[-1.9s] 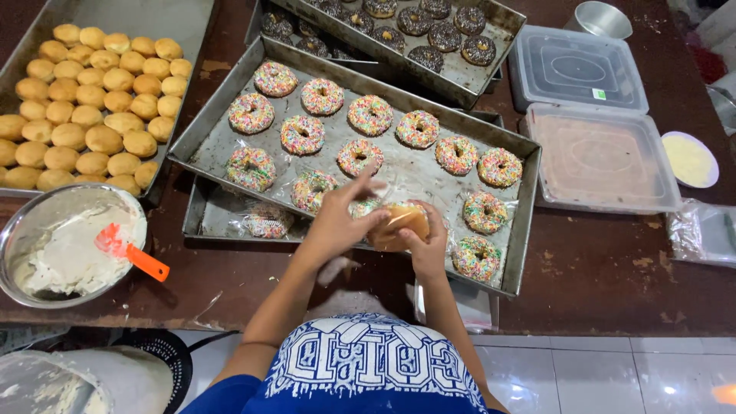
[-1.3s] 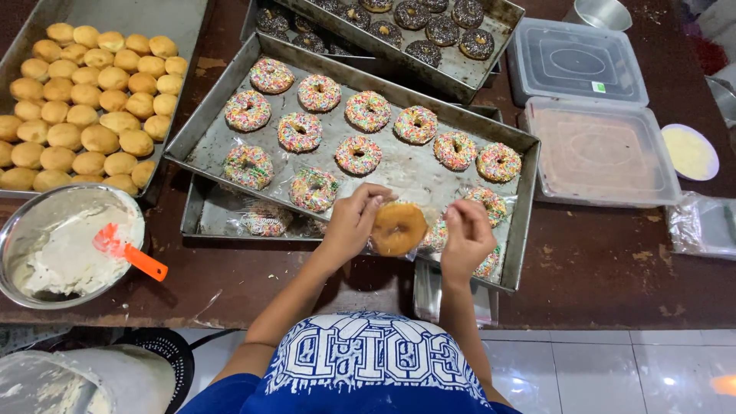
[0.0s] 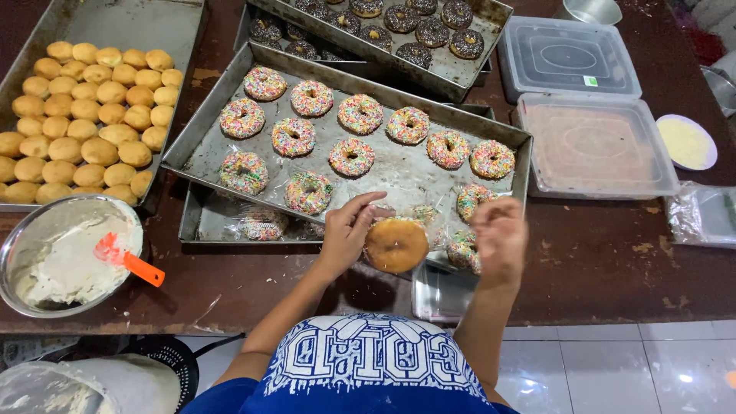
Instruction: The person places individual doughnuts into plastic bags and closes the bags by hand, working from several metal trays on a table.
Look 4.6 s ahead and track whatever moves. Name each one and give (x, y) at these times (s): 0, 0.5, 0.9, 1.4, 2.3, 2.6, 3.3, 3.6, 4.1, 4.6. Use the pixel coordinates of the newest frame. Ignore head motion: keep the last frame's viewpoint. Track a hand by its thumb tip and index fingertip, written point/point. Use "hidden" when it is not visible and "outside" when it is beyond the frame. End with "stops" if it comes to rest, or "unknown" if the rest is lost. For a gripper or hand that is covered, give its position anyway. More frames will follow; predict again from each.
sprinkled doughnut in clear bag: (396, 244) (400, 252) (397, 248) (394, 260) (413, 159) (409, 166) stops
left hand: (374, 206)/(382, 194) (375, 213)/(385, 201) (369, 211)/(380, 203) (353, 219)/(357, 226) (394, 145)/(401, 136) (386, 167)/(391, 164) (435, 283)/(452, 271) (439, 295)/(447, 288) (447, 307)/(451, 293) (457, 294)/(451, 292)
right hand: (494, 210)/(495, 210) (438, 237)/(446, 207) (436, 232)/(435, 215) (443, 247)/(441, 245) (445, 172)/(445, 166) (440, 190)/(442, 186) (524, 348)/(514, 342) (504, 341)/(528, 335) (515, 321)/(527, 317) (526, 323)/(537, 320)

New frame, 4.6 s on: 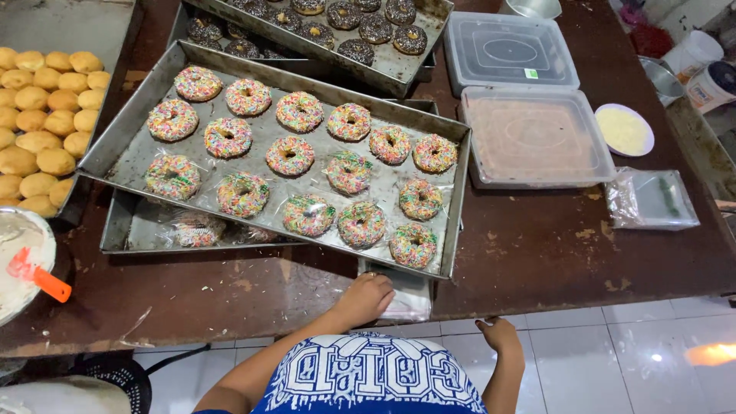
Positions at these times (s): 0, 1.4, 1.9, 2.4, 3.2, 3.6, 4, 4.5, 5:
rainbow sprinkled doughnut: (290, 155) (290, 155) (290, 155) (290, 155) (282, 145) (279, 141) (271, 138) (277, 128) (270, 167)
clear plastic bag: (399, 294) (253, 289) (163, 270) (142, 261) (169, 260) (173, 260) (177, 248) (161, 221) (228, 215)
left hand: (392, 299)/(387, 297) (228, 282)/(248, 258) (122, 268)/(130, 248) (103, 262)/(107, 242) (132, 265)/(132, 246) (138, 267)/(139, 247) (143, 256)/(143, 236) (128, 216)/(118, 191) (196, 192)/(182, 159)
right hand: (477, 322)/(489, 318) (278, 298)/(280, 276) (226, 250)/(236, 230) (309, 165)/(331, 153) (308, 155)/(308, 153) (304, 150)/(300, 148) (292, 144)/(284, 141) (301, 134)/(298, 129) (316, 174)/(302, 156)

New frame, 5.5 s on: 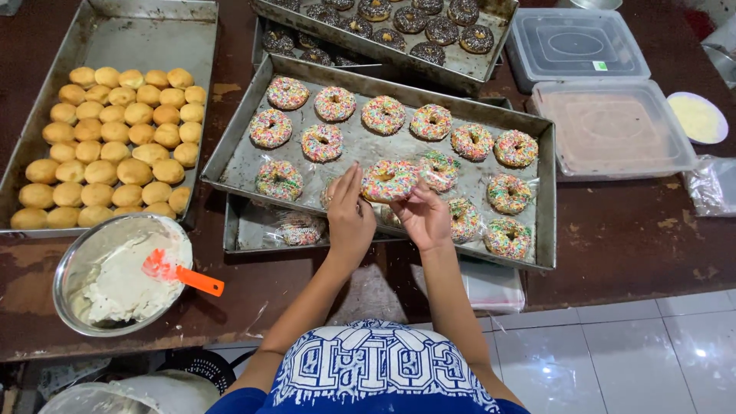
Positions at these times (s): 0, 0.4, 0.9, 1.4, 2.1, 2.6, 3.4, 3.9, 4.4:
rainbow sprinkled doughnut: (390, 181) (386, 182) (379, 186) (369, 194) (392, 231) (394, 244) (394, 256) (407, 265) (402, 260)
clear plastic bag: (382, 215) (384, 216) (383, 213) (379, 210) (392, 228) (394, 241) (394, 256) (410, 261) (403, 256)
left hand: (359, 200)/(358, 169) (366, 205)/(366, 173) (370, 204)/(371, 173) (364, 203)/(364, 172) (384, 239)/(368, 191) (371, 222)/(373, 219) (390, 238)/(396, 217) (395, 246)/(409, 230) (377, 231)/(387, 222)
right hand: (417, 189)/(409, 173) (396, 199)/(408, 179) (386, 204)/(390, 198) (389, 211)/(401, 191) (390, 244)/(394, 220) (423, 235)/(404, 213) (397, 227)/(399, 213) (468, 208)/(457, 213) (510, 215)/(498, 212)

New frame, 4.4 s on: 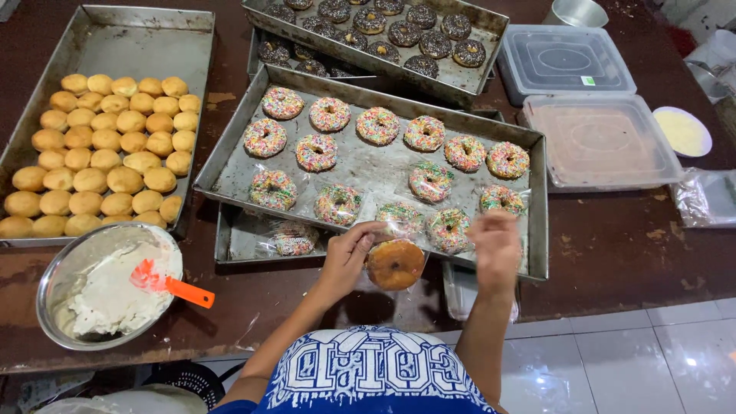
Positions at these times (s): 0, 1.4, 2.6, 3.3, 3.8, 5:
rainbow sprinkled doughnut: (396, 263) (396, 287) (370, 166) (377, 166) stops
clear plastic bag: (397, 260) (392, 285) (370, 166) (377, 166) stops
left hand: (371, 235)/(381, 226) (352, 242)/(354, 245) (397, 163)/(398, 146) (379, 183)/(372, 166) (410, 188)/(418, 169) (505, 346)/(512, 325)
right hand: (503, 219)/(491, 217) (438, 279)/(433, 277) (568, 346)/(568, 341) (559, 328)/(565, 331) (510, 291)/(529, 285) (533, 309)/(539, 293)

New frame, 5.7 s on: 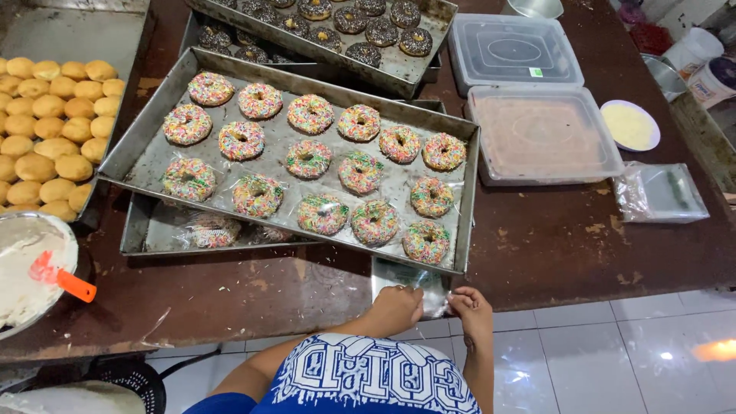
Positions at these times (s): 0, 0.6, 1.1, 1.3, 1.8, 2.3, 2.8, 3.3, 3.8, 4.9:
rainbow sprinkled doughnut: (240, 140) (240, 140) (240, 140) (240, 140) (240, 140) (240, 140) (230, 134) (219, 118) (209, 141) (195, 166)
clear plastic bag: (414, 290) (403, 290) (330, 288) (275, 275) (140, 230) (124, 206) (141, 189) (119, 163) (181, 186) (173, 189)
left hand: (422, 304)/(413, 302) (388, 308)/(404, 284) (312, 282)/(324, 268) (244, 274)/(267, 249) (106, 251)/(103, 230) (90, 238)/(80, 221) (109, 221)/(103, 201) (91, 185)/(77, 159) (146, 172)/(131, 145) (166, 188)/(153, 154)
right hand: (451, 297)/(455, 291) (449, 294)/(452, 291) (348, 290)/(349, 271) (295, 283)/(297, 265) (251, 190)/(256, 180) (263, 141)/(263, 142) (254, 139)/(251, 130) (242, 117)/(241, 106) (251, 139)/(235, 122) (219, 188)/(229, 182)

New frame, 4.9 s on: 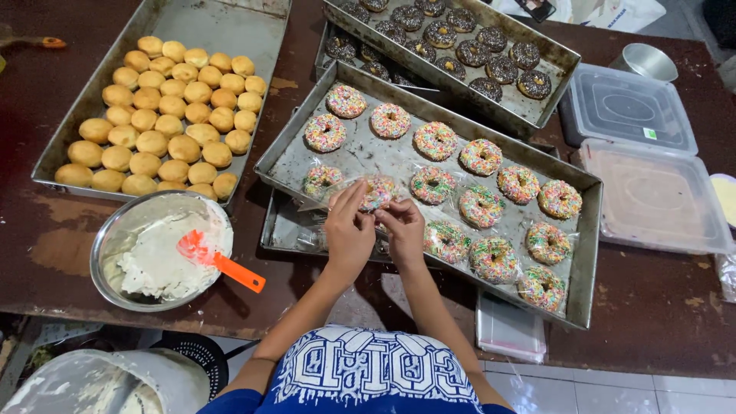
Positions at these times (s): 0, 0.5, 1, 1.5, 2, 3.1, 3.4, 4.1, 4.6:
rainbow sprinkled doughnut: (375, 192) (371, 195) (391, 220) (395, 228) (396, 246) (400, 258) (402, 264) (394, 267) (393, 250)
clear plastic bag: (370, 216) (375, 211) (388, 217) (393, 225) (398, 242) (400, 253) (403, 258) (394, 263) (392, 247)
left hand: (360, 213)/(363, 181) (365, 213)/(365, 180) (370, 226)/(379, 192) (379, 225)/(376, 196) (379, 216)/(386, 209) (378, 224)/(391, 212) (375, 226)/(389, 215) (360, 226)/(361, 238) (371, 221)/(372, 207)
right hand: (381, 213)/(392, 208) (376, 215)/(372, 205) (383, 246)/(401, 189) (395, 236)/(395, 211) (443, 210)/(454, 203) (534, 222)/(527, 222) (435, 250)/(446, 220) (441, 264)/(437, 268) (430, 248)/(444, 250)

